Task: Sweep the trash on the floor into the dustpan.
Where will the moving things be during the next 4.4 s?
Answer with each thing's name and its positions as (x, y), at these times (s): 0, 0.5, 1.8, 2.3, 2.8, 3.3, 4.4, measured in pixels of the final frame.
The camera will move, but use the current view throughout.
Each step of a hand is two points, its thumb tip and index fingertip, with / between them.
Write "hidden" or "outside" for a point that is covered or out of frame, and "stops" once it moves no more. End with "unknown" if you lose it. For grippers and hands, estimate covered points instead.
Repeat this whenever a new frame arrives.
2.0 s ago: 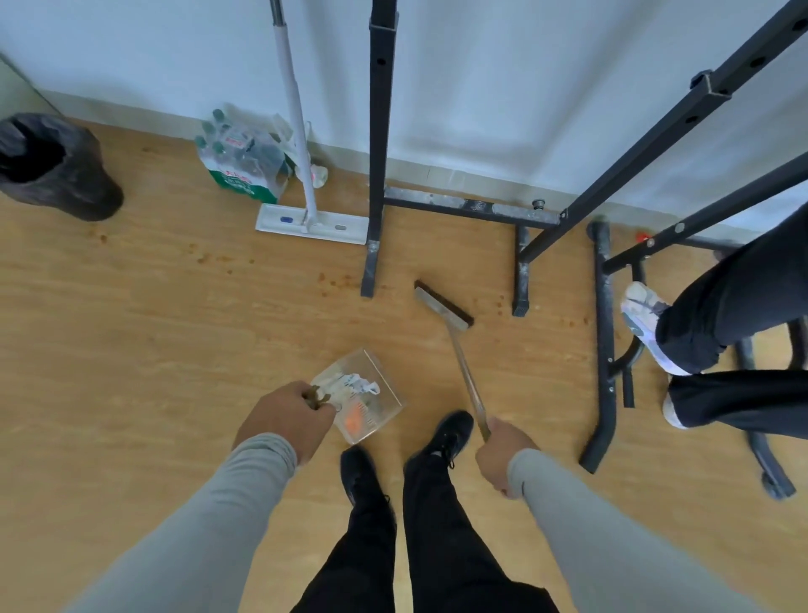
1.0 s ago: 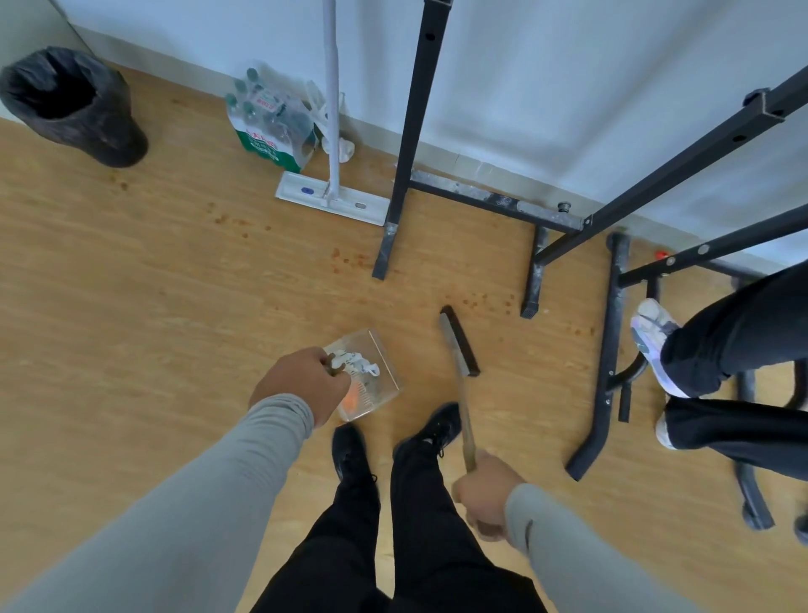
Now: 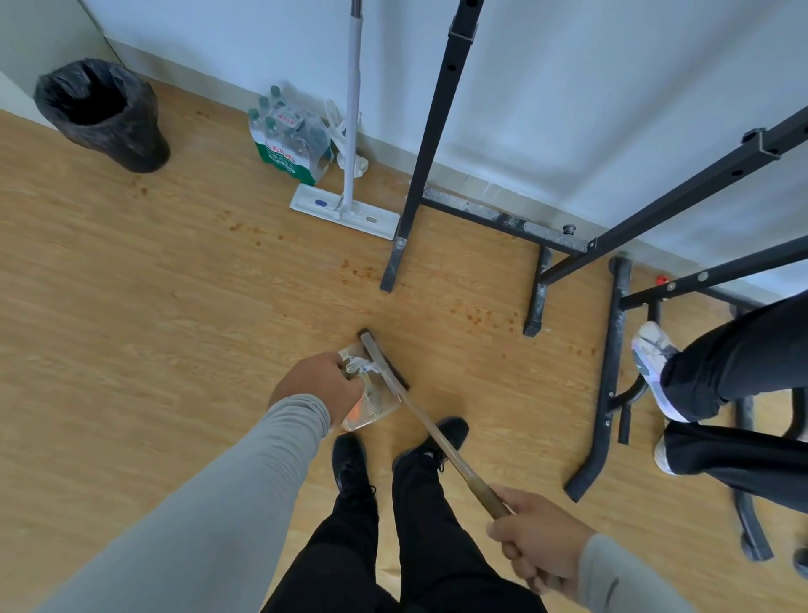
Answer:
clear long-handled dustpan: (369, 386) (336, 394) (293, 496) outside outside outside outside
broom with metal shaft and brown grip: (433, 431) (473, 415) (455, 494) outside outside outside outside
left hand: (353, 376)/(346, 378) (315, 418)/(312, 405) (192, 498)/(191, 494) (287, 596)/(278, 566) outside outside outside
right hand: (498, 538)/(480, 496) (508, 496)/(507, 486) (488, 543)/(482, 550) outside outside outside outside

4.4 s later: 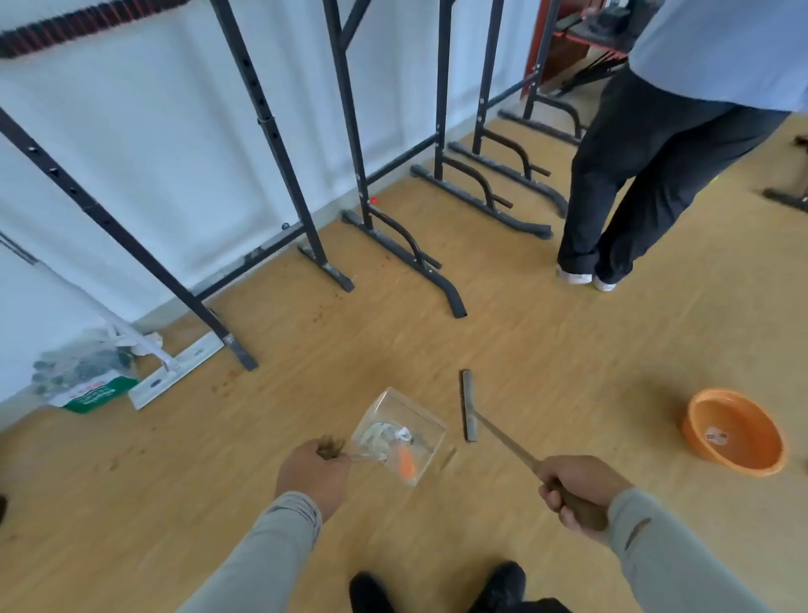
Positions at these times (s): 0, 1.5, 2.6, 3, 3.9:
clear long-handled dustpan: (396, 435) (547, 245) (564, 146) (558, 127) (510, 117)
broom with metal shaft and brown grip: (506, 440) (628, 250) (610, 134) (582, 109) (520, 92)
left hand: (343, 452)/(337, 448) (512, 256)/(508, 259) (549, 155)/(550, 158) (547, 139)/(548, 144) (511, 122)/(508, 132)
right hand: (543, 483)/(537, 488) (664, 277)/(663, 279) (638, 143)/(642, 144) (612, 113)/(613, 118) (546, 88)/(546, 87)

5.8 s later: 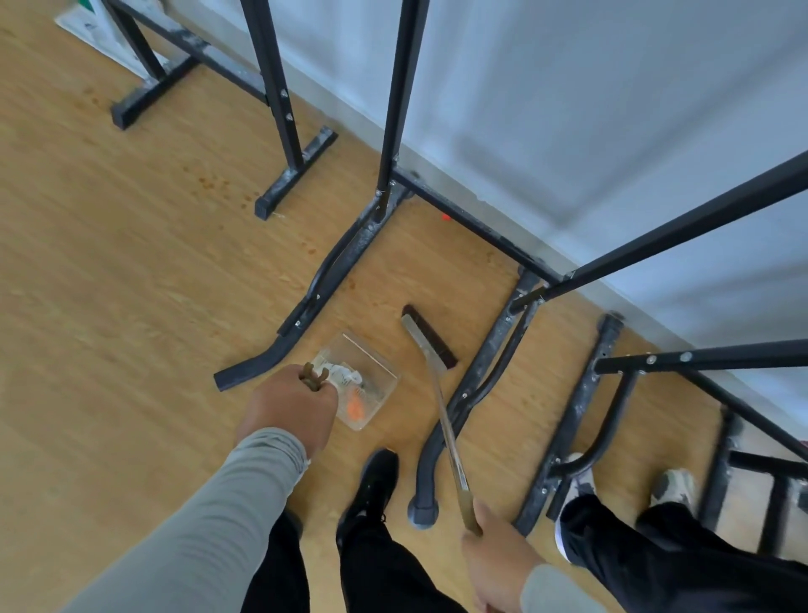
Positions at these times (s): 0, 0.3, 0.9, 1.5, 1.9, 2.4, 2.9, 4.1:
clear long-handled dustpan: (355, 379) (347, 376) (335, 364) (338, 366) (335, 369) (308, 419) (215, 531) (153, 592)
broom with metal shaft and brown grip: (447, 423) (491, 354) (450, 391) (422, 284) (443, 378) (449, 374) (373, 454) outside
left hand: (325, 378)/(324, 383) (327, 381)/(326, 390) (314, 368)/(314, 378) (318, 370)/(319, 375) (323, 373)/(325, 387) (236, 481)/(235, 469) outside (81, 590)/(78, 600)
right hand: (471, 523)/(473, 490) (542, 440)/(537, 405) (507, 478)/(500, 441) (447, 330)/(450, 335) (552, 476)/(514, 415) (521, 436)/(512, 407) (451, 576)/(432, 506) outside

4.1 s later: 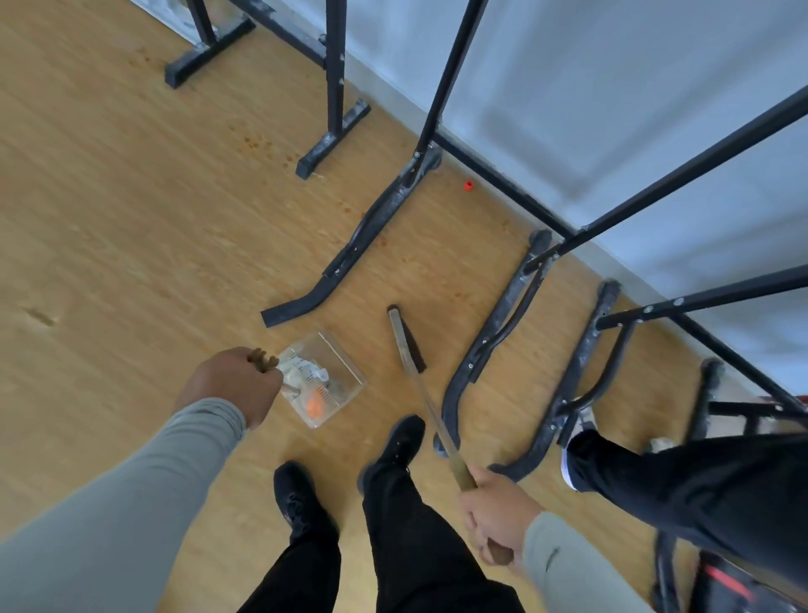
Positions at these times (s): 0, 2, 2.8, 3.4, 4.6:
clear long-handled dustpan: (318, 378) (269, 434) (256, 443) (243, 450) outside
broom with metal shaft and brown grip: (434, 418) (364, 483) (361, 464) (343, 476) (43, 250)
left hand: (271, 368)/(267, 376) (232, 439)/(235, 430) (226, 445)/(227, 433) (221, 453)/(225, 449) outside
right hand: (473, 527)/(453, 490) outside/(428, 560) (469, 570)/(449, 505) (386, 560)/(378, 516) (289, 376)/(302, 359)

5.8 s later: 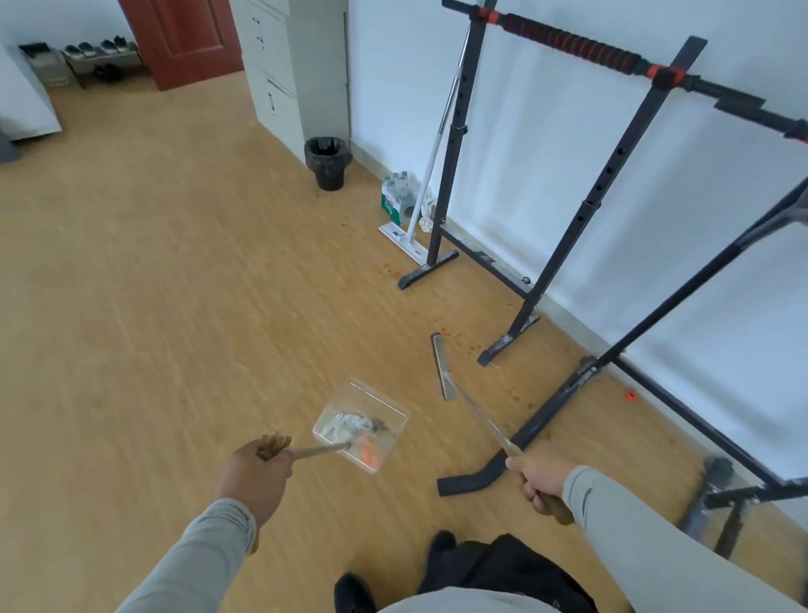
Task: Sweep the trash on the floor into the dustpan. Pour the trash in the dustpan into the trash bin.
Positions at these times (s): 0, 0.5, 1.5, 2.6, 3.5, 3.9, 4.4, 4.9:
clear long-handled dustpan: (361, 426) (378, 349) (310, 250) (225, 159) (141, 109) (126, 91) (150, 71) (156, 67)
broom with metal shaft and brown grip: (477, 409) (467, 348) (385, 267) (291, 178) (211, 123) (190, 108) (203, 91) (205, 82)
left hand: (287, 449)/(286, 451) (308, 344)/(307, 349) (246, 253)/(250, 261) (172, 160)/(174, 168) (102, 113)/(106, 118) (84, 80)/(98, 100) (101, 56)/(113, 73) (119, 51)/(127, 67)
right hand: (513, 472)/(521, 481) (494, 387)/(502, 395) (408, 294)/(413, 298) (313, 197)/(315, 197) (230, 136)/(229, 131) (206, 118)/(207, 115) (218, 104)/(217, 99) (217, 92)/(215, 89)

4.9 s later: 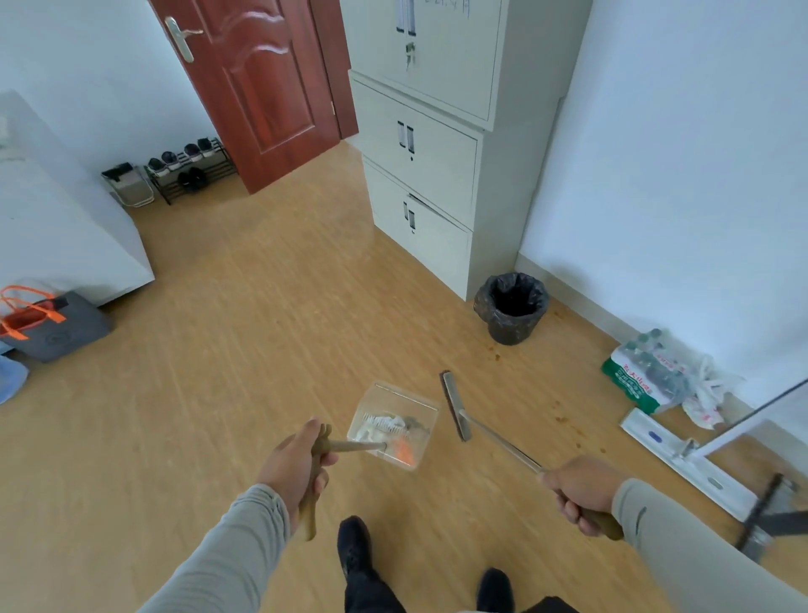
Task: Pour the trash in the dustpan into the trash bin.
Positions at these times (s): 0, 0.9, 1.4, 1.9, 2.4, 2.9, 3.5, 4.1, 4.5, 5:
clear long-handled dustpan: (393, 426) (309, 335) (359, 275) (415, 257) (409, 240) (416, 200) (471, 161) (520, 167) stops
broom with metal shaft and brown grip: (502, 442) (418, 356) (457, 330) (484, 326) (469, 316) (471, 294) (521, 243) (550, 243) (556, 242) (554, 229)
left hand: (316, 419)/(331, 439) (290, 317)/(292, 334) (337, 266)/(337, 281) (356, 225)/(363, 241) (378, 204)/(376, 220) (385, 175)/(382, 204) (426, 159)/(435, 156) (480, 151)/(487, 151) (484, 154)/(491, 155) (484, 162)/(491, 165)
right hand: (545, 481)/(564, 505) (443, 397)/(447, 413) (476, 365)/(480, 378) (495, 361)/(494, 375) (467, 341)/(459, 354) (464, 319)/(454, 328) (507, 279)/(503, 282) (542, 279)/(537, 280) (546, 277)/(541, 280) (545, 275)/(540, 273)

